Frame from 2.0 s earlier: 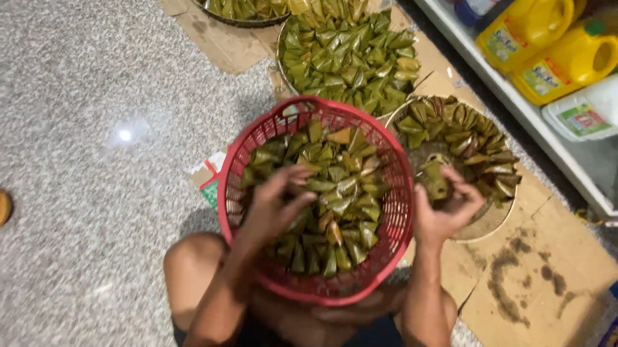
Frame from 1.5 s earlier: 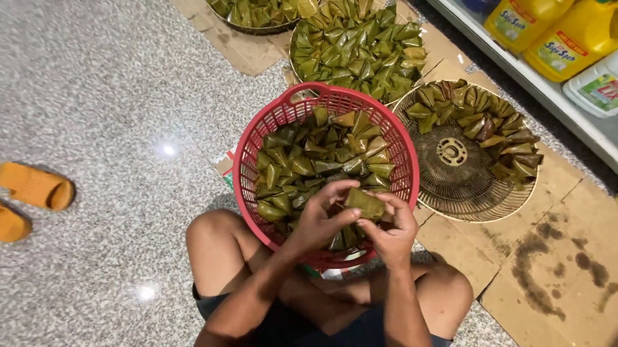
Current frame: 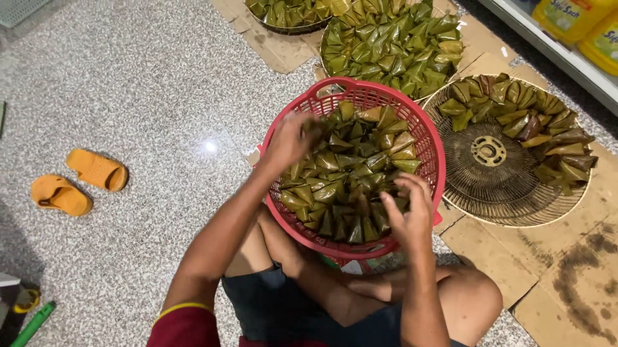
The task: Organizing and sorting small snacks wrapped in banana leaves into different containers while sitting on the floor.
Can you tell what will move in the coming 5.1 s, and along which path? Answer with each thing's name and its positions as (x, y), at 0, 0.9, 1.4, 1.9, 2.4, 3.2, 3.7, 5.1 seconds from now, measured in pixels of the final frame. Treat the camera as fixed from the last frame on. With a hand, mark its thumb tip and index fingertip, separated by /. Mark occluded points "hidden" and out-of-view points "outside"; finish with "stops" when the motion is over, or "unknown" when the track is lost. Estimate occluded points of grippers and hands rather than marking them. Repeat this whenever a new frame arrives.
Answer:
banana leaf wrapped snack: (312, 130) (325, 115) (330, 109) (352, 107) hidden hidden (357, 100) (357, 100)
left hand: (325, 131)/(324, 121) (333, 110)/(329, 109) (330, 115)/(332, 112) (346, 108)/(346, 97) (372, 97)/(371, 98) (383, 93)/(373, 93) (303, 115)/(305, 99) (278, 128)/(277, 122)
right hand: (383, 194)/(397, 183) (394, 186)/(405, 181) (393, 186)/(404, 181) (395, 186)/(405, 181) (396, 184)/(405, 178) (392, 181)/(402, 176) (450, 174)/(450, 171) (461, 85)/(477, 71)

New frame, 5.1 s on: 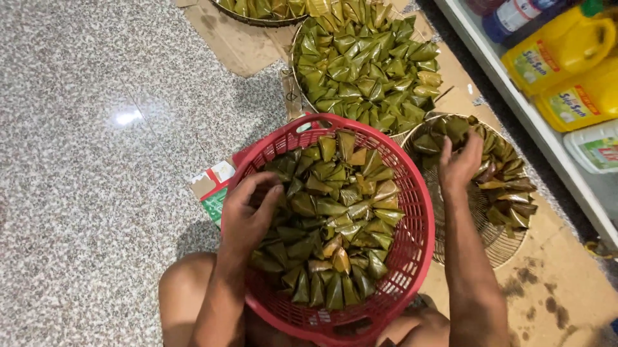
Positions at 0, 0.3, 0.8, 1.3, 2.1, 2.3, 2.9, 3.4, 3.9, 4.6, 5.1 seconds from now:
banana leaf wrapped snack: (458, 131) (436, 204) (381, 274) (394, 289) (393, 309) (373, 286) (365, 136) (353, 130) (354, 136) (354, 145) (354, 145)
left hand: (278, 189)/(276, 179) (311, 221)/(308, 202) (369, 294)/(378, 253) (386, 292)/(381, 279) (369, 326)/(392, 304) (348, 297)/(368, 277) (275, 201)/(269, 181) (268, 196)/(263, 178) (267, 197)/(267, 178) (236, 171)/(221, 158) (225, 166)/(215, 158)
right hand: (445, 135)/(465, 128) (412, 200)/(445, 195) (370, 266)/(393, 256) (382, 290)/(403, 284) (383, 309)/(402, 288) (371, 295)/(382, 268) (353, 141)/(370, 136) (347, 130)/(364, 130) (346, 131)/(356, 126) (463, 184)/(471, 186) (421, 165)/(444, 152)

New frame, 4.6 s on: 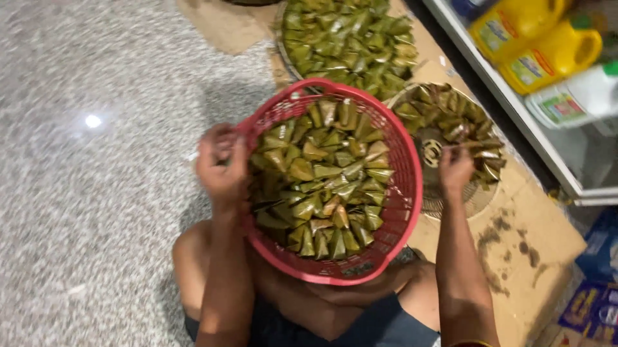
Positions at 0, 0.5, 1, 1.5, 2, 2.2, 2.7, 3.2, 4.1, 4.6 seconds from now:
banana leaf wrapped snack: hidden hidden hidden hidden hidden hidden (434, 127) (380, 201) (303, 114) (304, 114)
left hand: (242, 138)/(227, 125) (230, 133)/(221, 126) (241, 137)/(236, 124) (249, 137)/(243, 130) (249, 138)/(242, 131) (250, 140)/(244, 132) (262, 150)/(252, 135) (380, 226)/(378, 196) (313, 116)/(304, 112) (310, 113)/(306, 112)
right hand: (445, 148)/(452, 150) (405, 136)/(426, 122) (400, 123)/(402, 112) (401, 117)/(407, 112) (391, 120)/(395, 118) (390, 126)/(390, 111) (428, 136)/(437, 128) (376, 221)/(381, 199) (378, 215)/(384, 205) (379, 215)/(384, 204)

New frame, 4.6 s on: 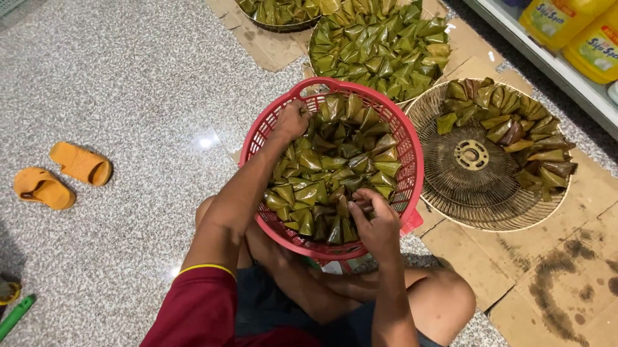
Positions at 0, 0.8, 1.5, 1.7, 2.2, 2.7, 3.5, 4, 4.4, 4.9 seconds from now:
red plastic basket: (331, 169) (331, 169) (331, 169) (331, 169) (331, 183) (322, 183) (310, 174) (303, 178) (303, 179) (298, 179)
banana leaf wrapped snack: hidden hidden hidden hidden hidden (465, 135) (373, 167) (307, 122) (309, 114) (304, 118)
left hand: (313, 115)/(311, 114) (310, 115)/(306, 111) (306, 119)/(300, 109) (280, 131)/(273, 120) (230, 130)/(228, 126) stops
right hand: (352, 203)/(359, 193) (354, 202)/(361, 192) (386, 201)/(381, 197) (461, 175)/(463, 170) (460, 122)/(485, 124) (464, 127)/(469, 131) (375, 169)/(383, 155) (302, 131)/(305, 112) (303, 121)/(310, 104) (300, 128)/(302, 110)

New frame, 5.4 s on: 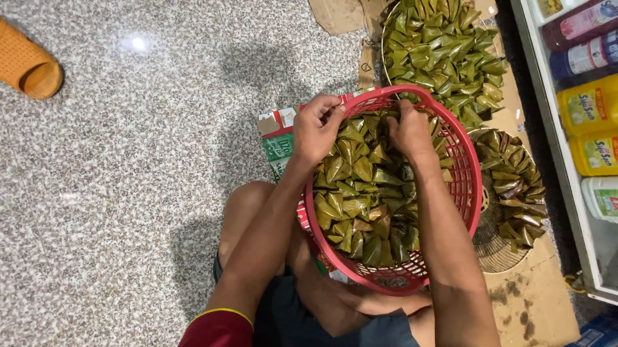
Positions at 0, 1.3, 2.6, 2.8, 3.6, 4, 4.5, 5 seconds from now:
red plastic basket: (393, 189) (408, 188) (408, 188) (408, 188) (408, 188) (408, 188) (396, 185) (395, 183)
banana leaf wrapped snack: hidden (499, 157) (472, 218) (453, 218) (424, 225) (428, 205) (337, 156) hidden
left hand: (342, 109)/(340, 103) (339, 98)/(340, 92) (452, 231)/(455, 196) (438, 224)/(447, 204) (420, 227)/(426, 214) (317, 108)/(316, 98) (320, 113)/(321, 108) (325, 115)/(325, 110)
right hand: (387, 121)/(395, 112) (484, 164)/(501, 166) (454, 225)/(503, 224) (439, 226)/(481, 226) (422, 237)/(433, 221) (421, 212)/(433, 198) (341, 167)/(335, 158) (332, 166)/(327, 157)

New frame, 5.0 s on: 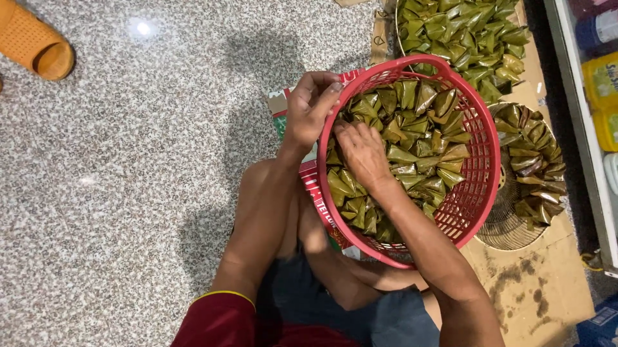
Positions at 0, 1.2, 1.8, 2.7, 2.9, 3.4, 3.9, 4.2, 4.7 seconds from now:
banana leaf wrapped snack: hidden hidden (524, 122) (553, 133) (574, 158) (398, 170) (341, 153) (337, 151) hidden
left hand: (338, 85)/(338, 80) (352, 77)/(344, 64) (354, 73)/(353, 58) (363, 78)/(358, 65) (358, 73)/(357, 64) (343, 68)/(339, 60) (344, 72)/(339, 62) (348, 74)/(343, 63) (354, 71)/(349, 65)
right hand: (343, 142)/(338, 133) (532, 149)/(544, 145) (512, 131)/(540, 119) (535, 132)/(579, 129) (556, 160)/(602, 151) (394, 182)/(407, 152) (340, 161)/(340, 141) (341, 156)/(339, 139) (332, 167)/(339, 157)

